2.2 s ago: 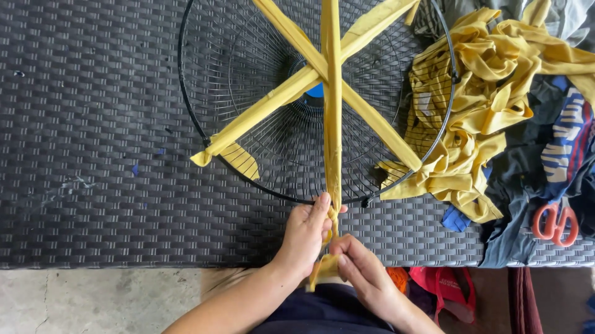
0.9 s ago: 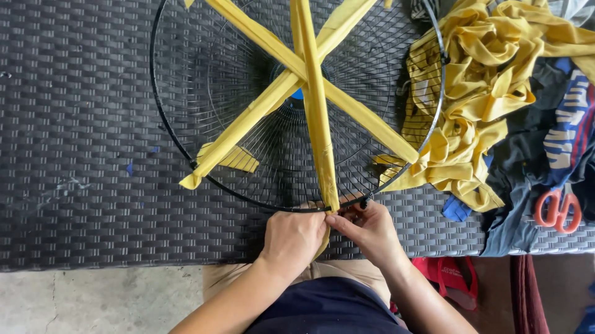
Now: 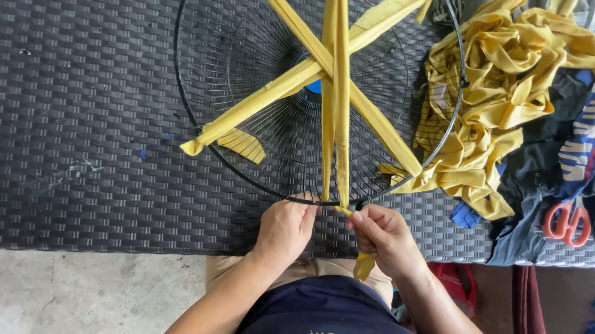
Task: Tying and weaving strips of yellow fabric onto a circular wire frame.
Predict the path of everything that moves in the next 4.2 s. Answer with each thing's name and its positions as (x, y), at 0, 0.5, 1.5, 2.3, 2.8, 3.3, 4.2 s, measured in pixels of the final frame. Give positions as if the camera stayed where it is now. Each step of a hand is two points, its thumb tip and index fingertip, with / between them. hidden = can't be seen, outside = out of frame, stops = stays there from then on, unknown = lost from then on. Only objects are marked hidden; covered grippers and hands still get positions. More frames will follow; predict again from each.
round black wire fan guard: (317, 74) (320, 75) (326, 78) (329, 76) (328, 76) (331, 86) (336, 88)
left hand: (317, 203)/(315, 211) (318, 196)/(331, 222) (326, 207)/(330, 214) (327, 217)/(318, 227) (329, 217)/(322, 229) (345, 227)/(334, 239) (352, 233)/(338, 249)
right hand: (360, 214)/(354, 228) (356, 227)/(348, 224) (346, 236)/(349, 238) (333, 239)/(329, 227) (330, 174)/(345, 184) (335, 140)/(340, 113) (377, 237)/(383, 238)

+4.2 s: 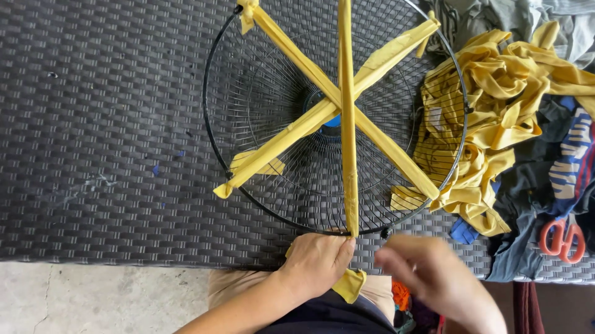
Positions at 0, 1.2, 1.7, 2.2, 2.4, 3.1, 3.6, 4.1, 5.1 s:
round black wire fan guard: (334, 108) (323, 100) stops
yellow fabric strip with knotted end: (347, 104) (337, 105) (336, 106) (334, 106) (334, 104) (336, 105) stops
left hand: (354, 242)/(341, 258) (345, 263)/(344, 259) (342, 236)/(338, 239) (316, 232)/(326, 230) (331, 238)/(340, 239) (332, 230)/(336, 231) (335, 232)/(333, 227) (334, 236)/(339, 234) (333, 238)/(337, 234)
right hand: (377, 244)/(383, 246) (341, 239)/(342, 230) (346, 241)/(339, 229) (342, 245)/(337, 229) (340, 248)/(337, 229) (346, 232)/(349, 228) (344, 231)/(349, 232) (344, 234)/(348, 233) (355, 235)/(359, 232)

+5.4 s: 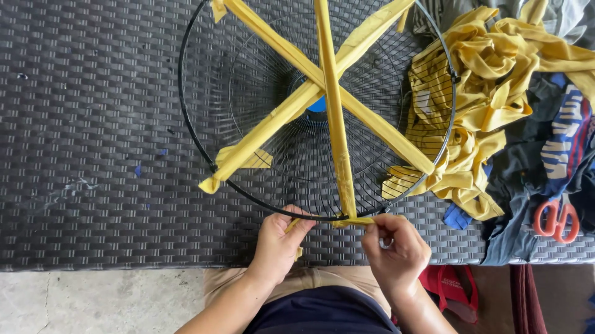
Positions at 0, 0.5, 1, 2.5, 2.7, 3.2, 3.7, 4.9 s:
round black wire fan guard: (317, 89) (321, 98) (314, 108) (316, 120) stops
yellow fabric strip with knotted end: (332, 88) (331, 124) stops
narrow yellow fabric strip: hidden hidden hidden outside outside (333, 83) (320, 110) (312, 109)
left hand: (313, 221)/(312, 225) (307, 202)/(291, 192) (343, 161)/(315, 129) outside outside (244, 56)/(236, 72) (175, 96)/(179, 105) (131, 95)/(138, 96)
right hand: (369, 221)/(375, 221) (363, 227)/(383, 188) (320, 262)/(322, 219) (448, 70)/(444, 60) (399, 120)/(387, 120) (446, 101)/(434, 118) (462, 117)/(463, 125) (484, 119)/(479, 118)

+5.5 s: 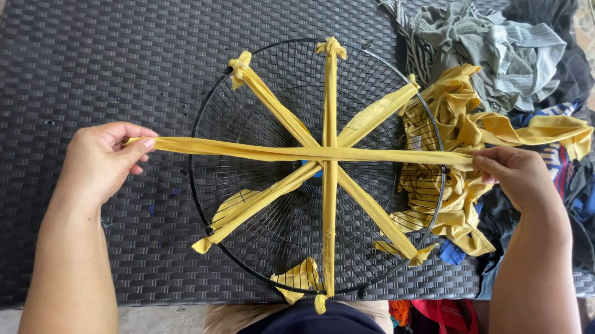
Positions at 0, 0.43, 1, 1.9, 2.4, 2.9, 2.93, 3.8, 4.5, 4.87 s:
round black wire fan guard: (316, 167) (316, 167) (316, 167) (316, 167) (316, 167) (319, 162) (320, 161) (313, 158) (304, 159) (298, 163)
narrow yellow fabric strip: (311, 154) (315, 153) (530, 184) hidden hidden hidden hidden hidden hidden hidden
yellow fabric strip with white tag: hidden hidden hidden (482, 21) (476, 47) (497, 56) (508, 59) stops
left hand: (153, 142)/(156, 140) (159, 145)/(164, 141) (307, 155)/(305, 134) (479, 58)/outside (493, 45)/(494, 32) (355, 179)/(358, 138) (354, 179)/(354, 139) (338, 165)/(336, 127) (257, 190)/(258, 146) (255, 192)/(268, 164)
right hand: (478, 160)/(474, 156) (484, 160)/(479, 158) (559, 126)/(551, 132) unknown

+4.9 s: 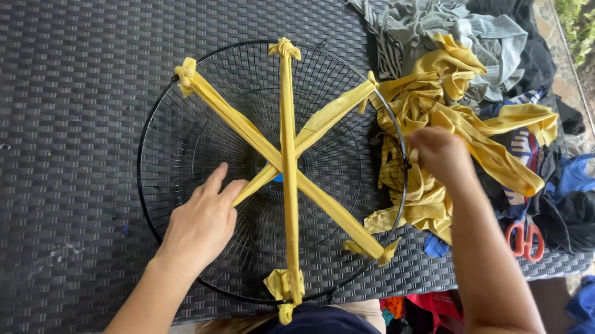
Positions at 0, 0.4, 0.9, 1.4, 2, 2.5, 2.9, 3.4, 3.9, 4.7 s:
wide yellow fabric strip: hidden (529, 54) (503, 91) hidden hidden hidden hidden hidden hidden hidden
long flat yellow fabric strip: hidden hidden hidden hidden (472, 137) (442, 139) (463, 56) (331, 112) (311, 142) (302, 156)
left hand: (230, 206)/(241, 176) (246, 199)/(231, 153) (309, 177)/(304, 139) (288, 188)/(285, 156) (378, 171)/(379, 147) (417, 163)/(421, 132) (399, 45)/(409, 51) (198, 122)/(197, 130) (151, 147)/(158, 157) (165, 158)/(167, 147)
right hand: (411, 140)/(410, 133) (572, 20)/(551, 29) (552, 6)/(525, 13) (431, 161)/(436, 158) (476, 132)/(470, 131) (462, 150)/(453, 140) (518, 81)/(497, 98) (478, 103)/(472, 123) (457, 115)/(456, 123) (165, 172)/(168, 149)

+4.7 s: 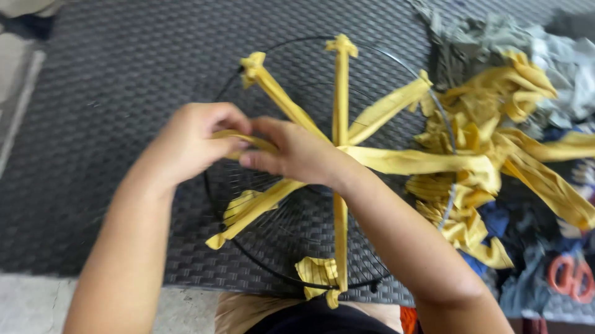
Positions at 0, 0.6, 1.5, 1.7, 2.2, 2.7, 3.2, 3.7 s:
long flat yellow fabric strip: (372, 160) (328, 152) (423, 169) (400, 141) (385, 183) (326, 147) (344, 154) (365, 156)
left hand: (246, 142)/(249, 132) (192, 135)/(194, 131) (327, 141)/(328, 141) (398, 141)/(391, 137) (325, 161)/(323, 151) (216, 134)/(222, 136) (210, 139)/(207, 140) (206, 121)/(210, 120)
right hand: (249, 155)/(250, 134) (479, 154)/(479, 153) unknown

